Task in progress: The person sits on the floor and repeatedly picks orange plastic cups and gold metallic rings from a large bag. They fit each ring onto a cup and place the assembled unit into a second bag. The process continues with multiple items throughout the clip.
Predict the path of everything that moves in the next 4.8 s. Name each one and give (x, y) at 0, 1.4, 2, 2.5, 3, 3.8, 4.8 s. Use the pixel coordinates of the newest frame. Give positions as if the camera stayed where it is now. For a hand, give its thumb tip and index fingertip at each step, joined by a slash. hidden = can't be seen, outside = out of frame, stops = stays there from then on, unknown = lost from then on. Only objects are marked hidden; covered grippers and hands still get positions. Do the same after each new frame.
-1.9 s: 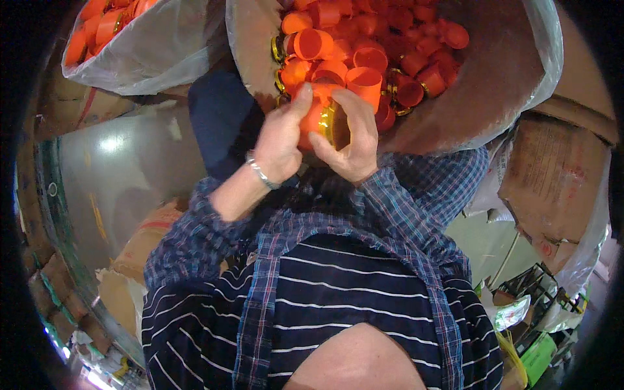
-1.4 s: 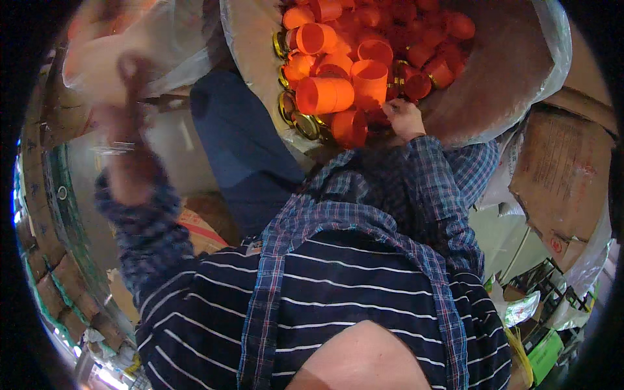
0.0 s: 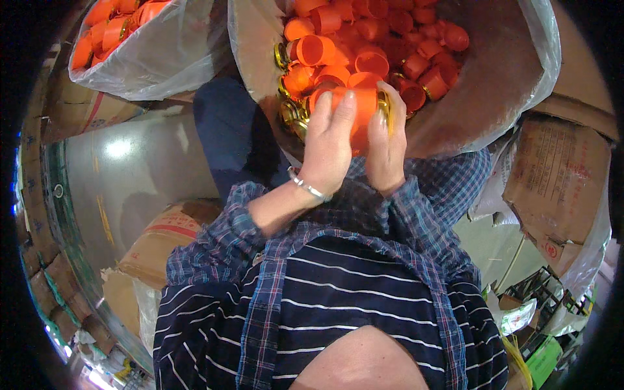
orange plastic cup: (357, 117) (340, 115) (345, 112) (350, 115) (332, 120) hidden hidden
gold metal lid: (384, 113) (362, 109) hidden hidden hidden hidden hidden
left hand: (345, 98)/(355, 94) (331, 90)/(344, 94) (348, 112)/(349, 108) (341, 98)/(352, 100) (316, 104)/(334, 106) outside (331, 107)/(346, 103)
right hand: (371, 113)/(382, 85) (357, 105)/(364, 87) (365, 101)/(355, 94) (362, 104)/(365, 92) (340, 113)/(351, 96) (301, 149)/(304, 134) (377, 131)/(372, 104)

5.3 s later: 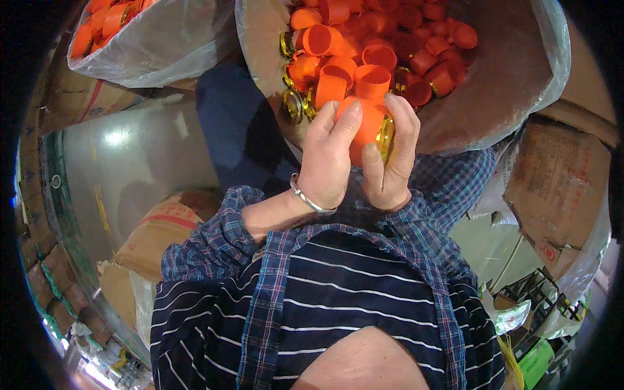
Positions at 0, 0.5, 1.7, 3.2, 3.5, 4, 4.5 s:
gold metal lid: (385, 138) (373, 132) hidden hidden hidden hidden hidden
orange plastic cup: (331, 87) (331, 87) (331, 87) (363, 126) (372, 130) (354, 126) (368, 118)
gold metal lid: hidden hidden hidden (382, 132) (395, 137) (374, 127) hidden
left hand: (352, 105)/(365, 99) (352, 91)/(365, 99) (199, 14)/outside (345, 88)/(364, 87) (361, 100)/(377, 104) (353, 87)/(365, 92) (359, 92)/(375, 97)
right hand: (362, 142)/(389, 99) (362, 128)/(377, 101) (338, 131)/(344, 117) (384, 126)/(396, 96) (368, 144)/(402, 94) (366, 122)/(380, 89) (390, 103)/(377, 94)

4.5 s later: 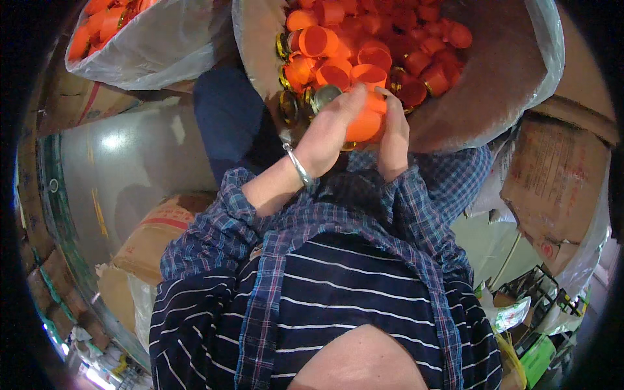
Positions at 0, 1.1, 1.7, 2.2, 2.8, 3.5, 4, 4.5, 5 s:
orange plastic cup: (365, 118) (132, 34) hidden hidden hidden hidden hidden hidden hidden
orange plastic cup: (369, 79) (369, 79) (372, 88) (366, 105) (367, 119) (367, 129) (363, 129) (374, 115) (376, 118)
gold metal lid: hidden hidden (343, 126) (388, 112) (395, 120) (392, 143) (389, 129) (393, 132) (396, 136)
left hand: (355, 92)/(371, 97) (156, 43)/(152, 36) (372, 90)/(369, 79) (349, 73)/(364, 74) (356, 106)/(360, 110) (384, 164)/(362, 116) (354, 91)/(366, 88) (378, 110)/(370, 112) (385, 161)/(363, 102)
right hand: (386, 103)/(373, 94) (335, 113)/(342, 105) (354, 124)/(358, 118) (375, 118)/(405, 108) (375, 129)/(391, 92) (405, 101)/(376, 101) (366, 139)/(394, 92) (392, 112)/(391, 93) (418, 99)/(380, 93)

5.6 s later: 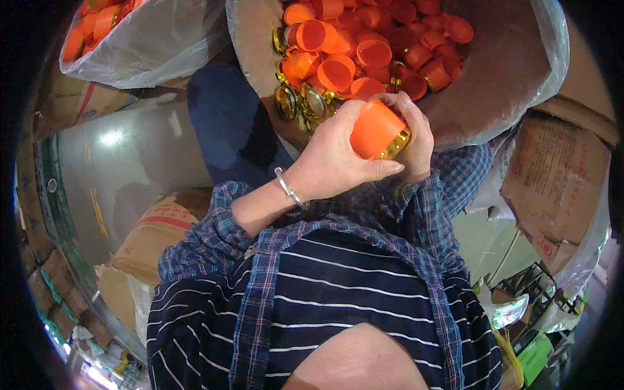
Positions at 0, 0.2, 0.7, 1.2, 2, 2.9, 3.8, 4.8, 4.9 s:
orange plastic cup: (374, 129) (369, 126) (348, 125) (349, 115) (332, 124) hidden hidden hidden hidden
gold metal lid: (396, 145) (392, 140) (367, 133) (373, 113) (352, 124) hidden hidden hidden hidden
orange plastic cup: (368, 90) (368, 90) (368, 90) (368, 90) (368, 90) (368, 90) (306, 110) (337, 115) (330, 116)
gold metal lid: hidden hidden hidden hidden hidden hidden (357, 105) (349, 119) (348, 120)
left hand: (393, 170)/(377, 112) (379, 128)/(374, 108) (344, 92)/(359, 97) (335, 75)/(356, 82) (324, 87)/(345, 89) unknown
right hand: (406, 97)/(379, 97) (402, 95)/(374, 94) (353, 126)/(371, 100) (363, 102)/(378, 81) (333, 127)/(360, 95) (358, 107)/(367, 104) (370, 94)/(363, 83) (370, 93)/(343, 90) (355, 101)/(350, 86)

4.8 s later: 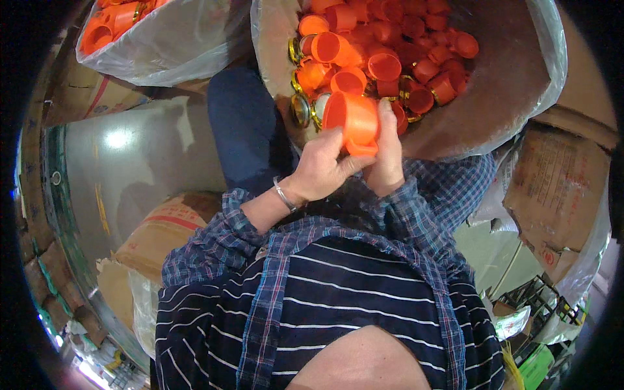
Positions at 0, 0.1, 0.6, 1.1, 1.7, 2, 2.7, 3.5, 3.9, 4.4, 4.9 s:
orange plastic cup: (352, 123) (345, 123) (339, 124) (345, 119) (111, 9) hidden hidden hidden hidden hidden hidden
gold metal lid: (362, 127) (362, 129) (361, 122) (367, 114) (138, 2) hidden hidden hidden hidden hidden hidden
orange plastic cup: (397, 118) (397, 118) (397, 118) (397, 118) (397, 118) (394, 117) (303, 104) (354, 135) (350, 121) (340, 125) (344, 123)
left hand: (374, 155)/(361, 132) (349, 114)/(351, 109) (331, 86)/(350, 88) (328, 88)/(347, 88) (135, 30)/(140, 10) unknown
right hand: (382, 103)/(356, 100) (369, 110)/(364, 97) (355, 117)/(369, 92) (362, 109)/(369, 91) (372, 124)/(380, 119) (377, 129)/(387, 126) (336, 134)/(332, 120) (345, 132)/(366, 92) (369, 113)/(357, 99) (344, 131)/(368, 96) (378, 112)/(358, 101)

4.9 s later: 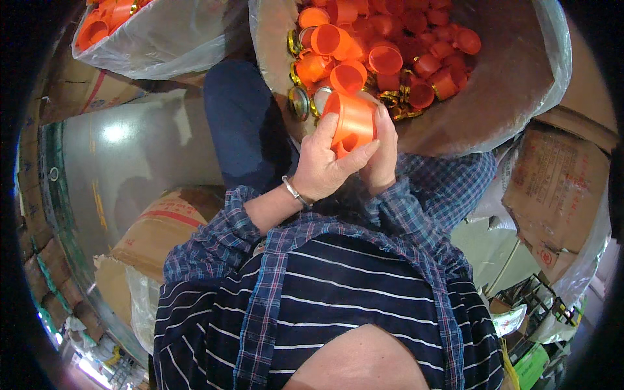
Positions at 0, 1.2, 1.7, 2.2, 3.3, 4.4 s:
orange plastic cup: (350, 123) (351, 124) (353, 124) (348, 107) (317, 106) (327, 118)
gold metal lid: hidden (379, 130) (381, 120) (376, 147) (382, 123) (388, 132)
left hand: (372, 148)/(351, 124) (354, 125)/(357, 109) (336, 101)/(351, 99) (306, 83)/(323, 79) (272, 85)/(286, 82) (284, 97)/(299, 95)
right hand: (379, 106)/(359, 95) (395, 116)/(371, 85) (379, 132)/(377, 93) (400, 109)/(366, 100) (410, 116)/(373, 97) (417, 116)/(371, 105)

